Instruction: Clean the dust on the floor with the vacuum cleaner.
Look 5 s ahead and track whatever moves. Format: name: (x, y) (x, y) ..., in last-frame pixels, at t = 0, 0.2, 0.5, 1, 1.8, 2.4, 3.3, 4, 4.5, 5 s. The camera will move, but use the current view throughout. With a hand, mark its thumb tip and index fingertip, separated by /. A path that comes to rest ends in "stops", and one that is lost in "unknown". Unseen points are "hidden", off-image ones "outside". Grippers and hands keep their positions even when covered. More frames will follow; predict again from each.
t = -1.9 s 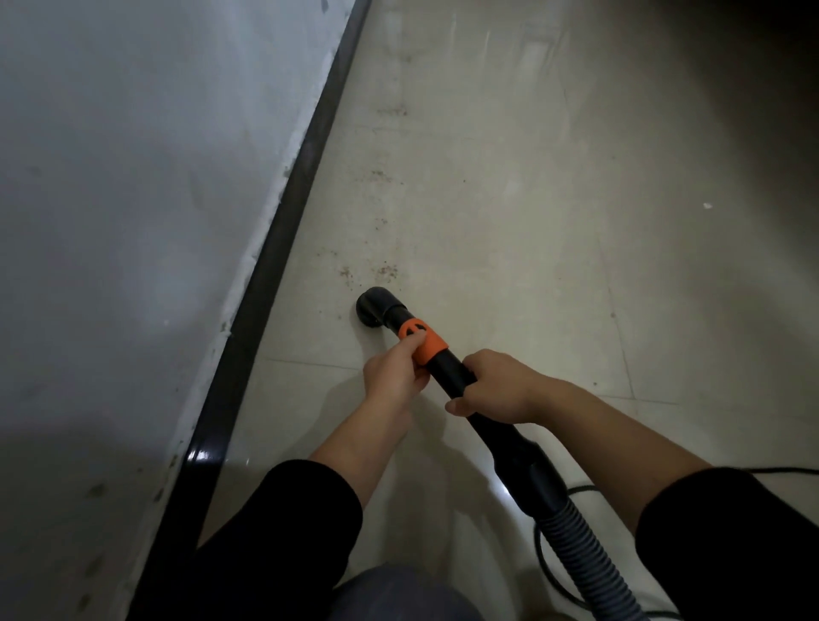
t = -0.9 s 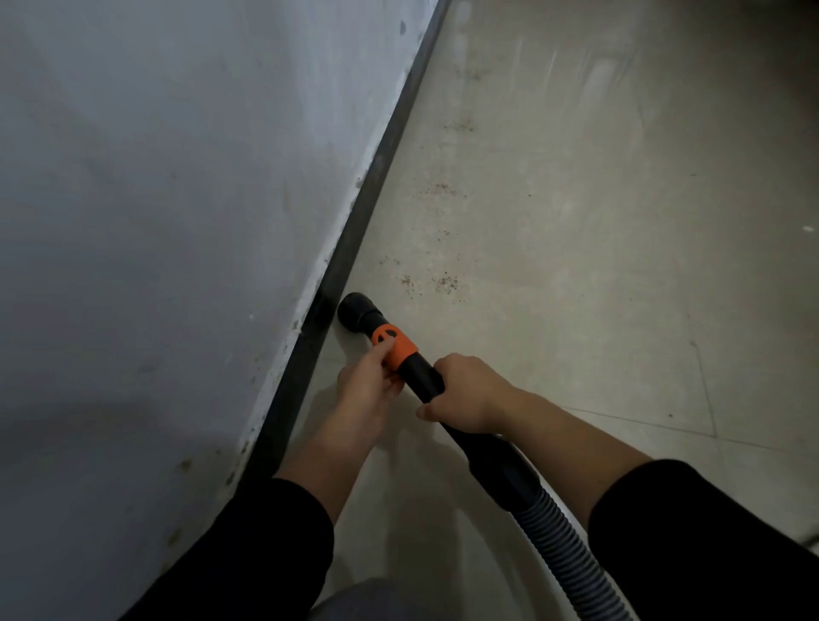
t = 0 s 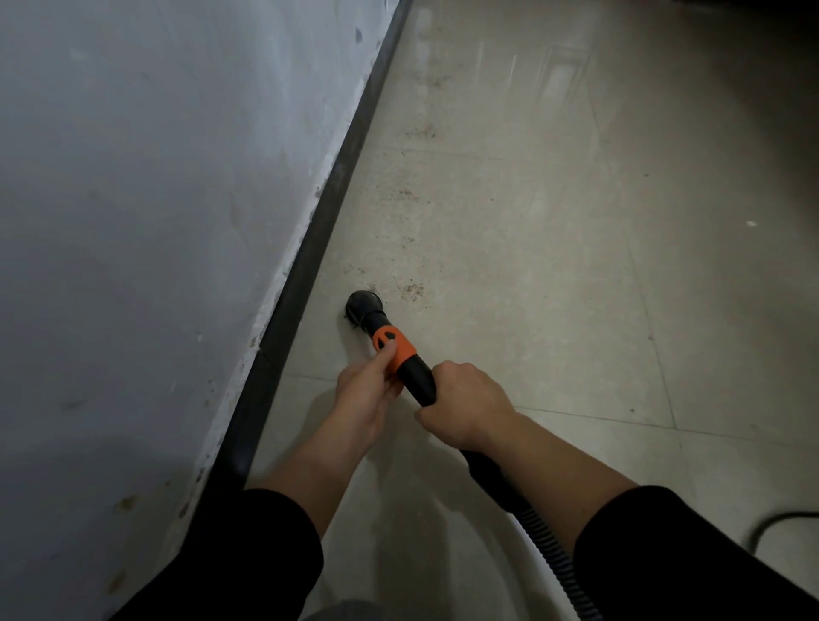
black and orange vacuum wand with hose: (417, 379) (433, 381) (464, 378) (501, 378) (554, 391) (538, 386) (639, 338) (544, 318) (509, 326) (481, 331)
left hand: (395, 346)/(398, 355) (411, 346)/(415, 356) (446, 341)/(446, 356) (486, 336)/(468, 349) (536, 348)/(528, 367) (518, 343)/(504, 359) (619, 305)/(613, 324) (523, 288)/(515, 305) (489, 295)/(483, 308) (459, 302)/(455, 308)
right hand: (421, 405)/(431, 390) (439, 409)/(447, 394) (467, 408)/(476, 395) (505, 406)/(513, 392) (550, 422)/(565, 416) (533, 421)/(554, 411) (637, 364)/(651, 356) (544, 344)/(563, 335) (511, 352)/(525, 343) (483, 358)/(499, 348)

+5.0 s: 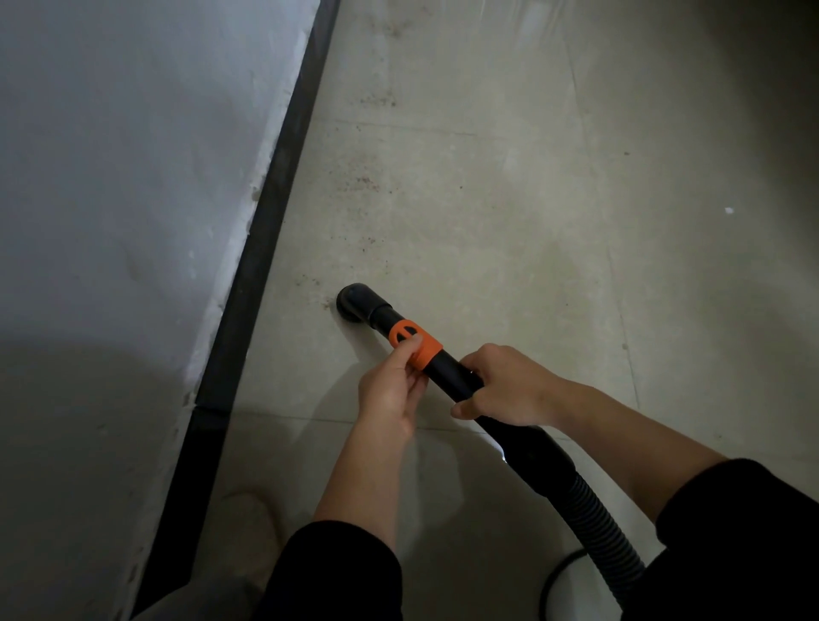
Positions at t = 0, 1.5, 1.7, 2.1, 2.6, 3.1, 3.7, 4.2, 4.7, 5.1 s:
black and orange vacuum wand with hose: (450, 375) (364, 352) (362, 347) (364, 342) (395, 339) (423, 338) (460, 334) (501, 335) (534, 335) (537, 322)
left hand: (425, 340)/(420, 346) (336, 320)/(333, 327) (334, 314)/(335, 322) (339, 310)/(339, 317) (368, 305)/(371, 312) (399, 301)/(398, 310) (439, 298)/(436, 306) (482, 298)/(482, 306) (519, 297)/(513, 306) (525, 283)/(504, 296)
right hand: (453, 409)/(469, 398) (368, 381)/(378, 366) (369, 373)/(375, 359) (372, 369)/(378, 356) (399, 365)/(407, 352) (425, 362)/(435, 349) (464, 363)/(472, 353) (502, 366)/(511, 355) (532, 361)/(544, 353) (537, 344)/(541, 334)

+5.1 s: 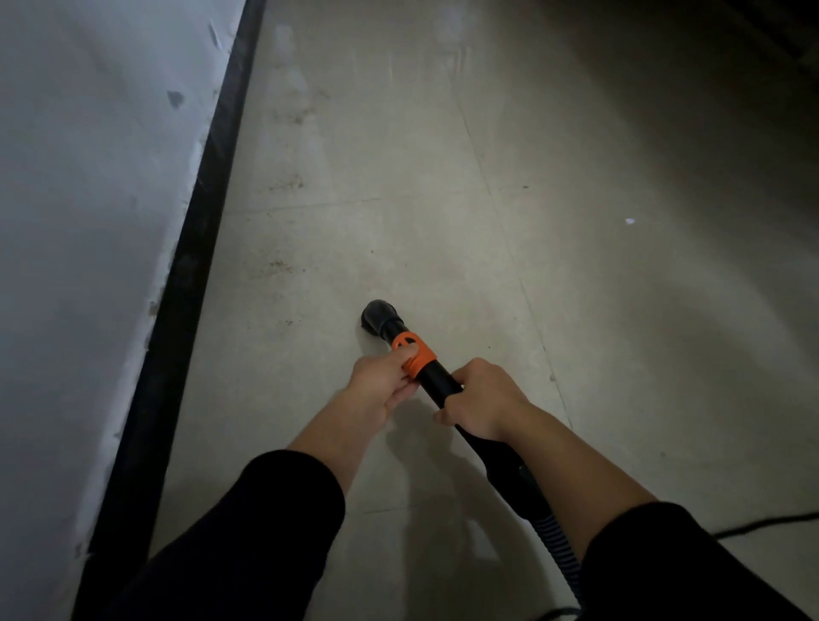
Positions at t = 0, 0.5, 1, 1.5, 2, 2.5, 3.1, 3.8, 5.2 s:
black and orange vacuum wand with hose: (439, 383) (381, 373) (342, 368) (309, 375) (279, 384) (265, 378) (278, 364) (317, 358) (414, 343)
left hand: (418, 347)/(409, 359) (358, 340)/(351, 352) (315, 337)/(314, 349) (280, 343)/(279, 354) (247, 353)/(247, 365) (232, 348)/(234, 357) (248, 332)/(248, 339) (290, 326)/(289, 336) (396, 303)/(392, 315)
right hand: (439, 407)/(446, 394) (383, 403)/(390, 397) (339, 397)/(346, 391) (307, 404)/(312, 395) (278, 412)/(282, 400) (263, 402)/(268, 392) (277, 387)/(282, 377) (318, 378)/(321, 369) (409, 362)/(415, 356)

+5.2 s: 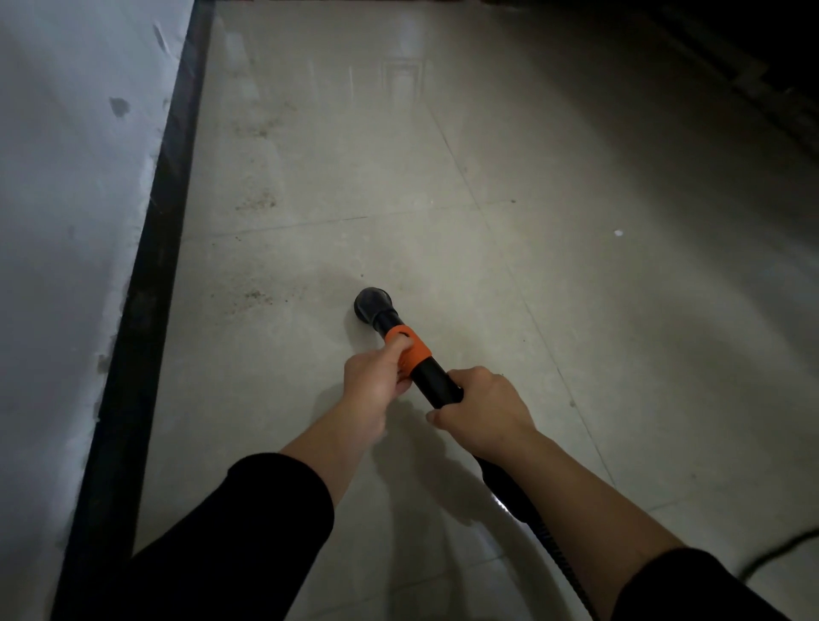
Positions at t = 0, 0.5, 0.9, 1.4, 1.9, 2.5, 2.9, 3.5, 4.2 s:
black and orange vacuum wand with hose: (435, 383) (456, 371) (456, 357) (434, 331) (423, 313) (391, 340) (362, 351) (347, 355) (319, 361)
left hand: (410, 337)/(405, 351) (434, 327)/(427, 341) (434, 316)/(429, 329) (411, 292)/(409, 304) (400, 279)/(396, 282) (363, 304)/(359, 312) (332, 315)/(330, 322) (314, 321)/(315, 328) (286, 330)/(287, 336)
right hand: (434, 408)/(439, 399) (454, 395)/(458, 384) (447, 374)/(454, 367) (429, 352)/(434, 346) (418, 337)/(430, 326) (390, 367)/(402, 358) (361, 380)/(373, 369) (347, 383)/(356, 371) (322, 389)/(326, 374)

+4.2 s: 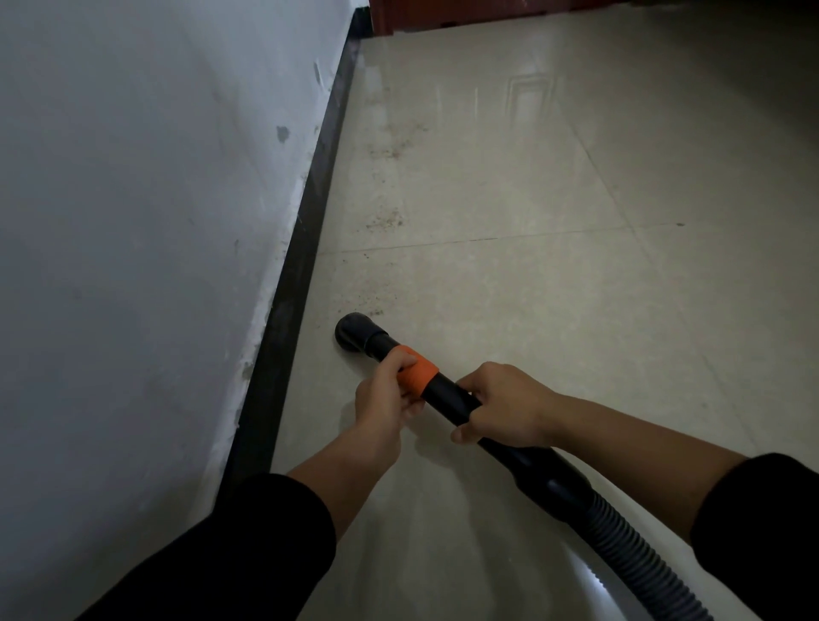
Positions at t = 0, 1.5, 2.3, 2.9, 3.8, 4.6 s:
black and orange vacuum wand with hose: (448, 398) (385, 388) (425, 382) (468, 374) (505, 350) (471, 331)
left hand: (414, 359)/(414, 365) (351, 348)/(353, 352) (391, 345)/(390, 344) (436, 334)/(435, 333) (477, 306)/(471, 318) (444, 294)/(438, 308)
right hand: (451, 433)/(454, 415) (391, 411)/(395, 399) (433, 408)/(439, 393) (476, 402)/(482, 393) (506, 376)/(513, 369) (466, 352)/(474, 347)

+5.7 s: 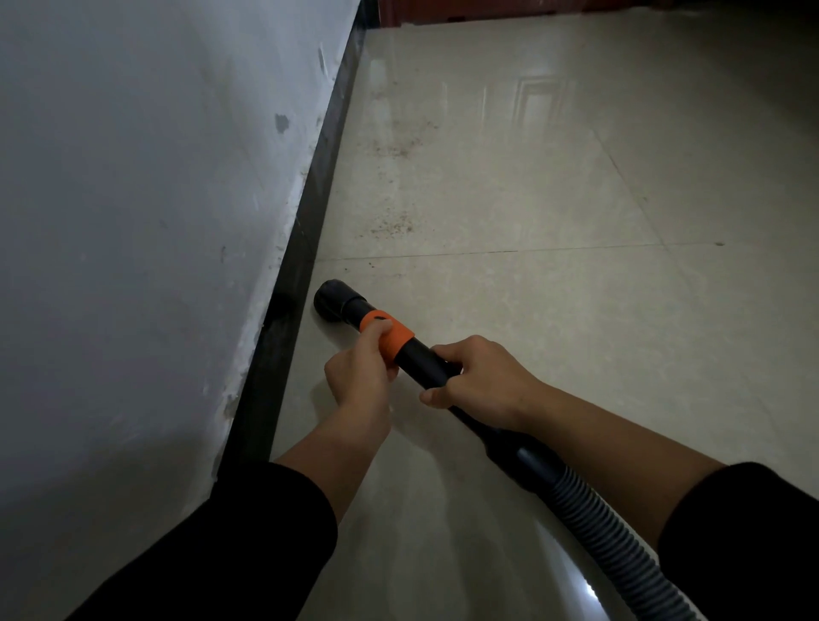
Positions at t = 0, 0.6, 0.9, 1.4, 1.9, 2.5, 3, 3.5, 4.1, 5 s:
black and orange vacuum wand with hose: (424, 365) (409, 355) (406, 348) (411, 322) (439, 312) (495, 299) (529, 284) (590, 295) (673, 323) (565, 256)
left hand: (388, 322)/(383, 338) (371, 318)/(370, 330) (370, 316)/(368, 322) (375, 291)/(379, 303) (401, 279)/(397, 296) (456, 265)/(450, 280) (492, 249)/(484, 268) (549, 258)/(547, 272) (630, 281)/(628, 300) (529, 224)/(528, 242)
right hand: (421, 391)/(425, 380) (407, 378)/(406, 363) (407, 373)/(409, 359) (409, 340)/(410, 322) (436, 329)/(437, 317) (495, 316)/(497, 306) (530, 301)/(534, 289) (592, 314)/(593, 303) (676, 349)/(678, 339) (569, 279)/(567, 264)

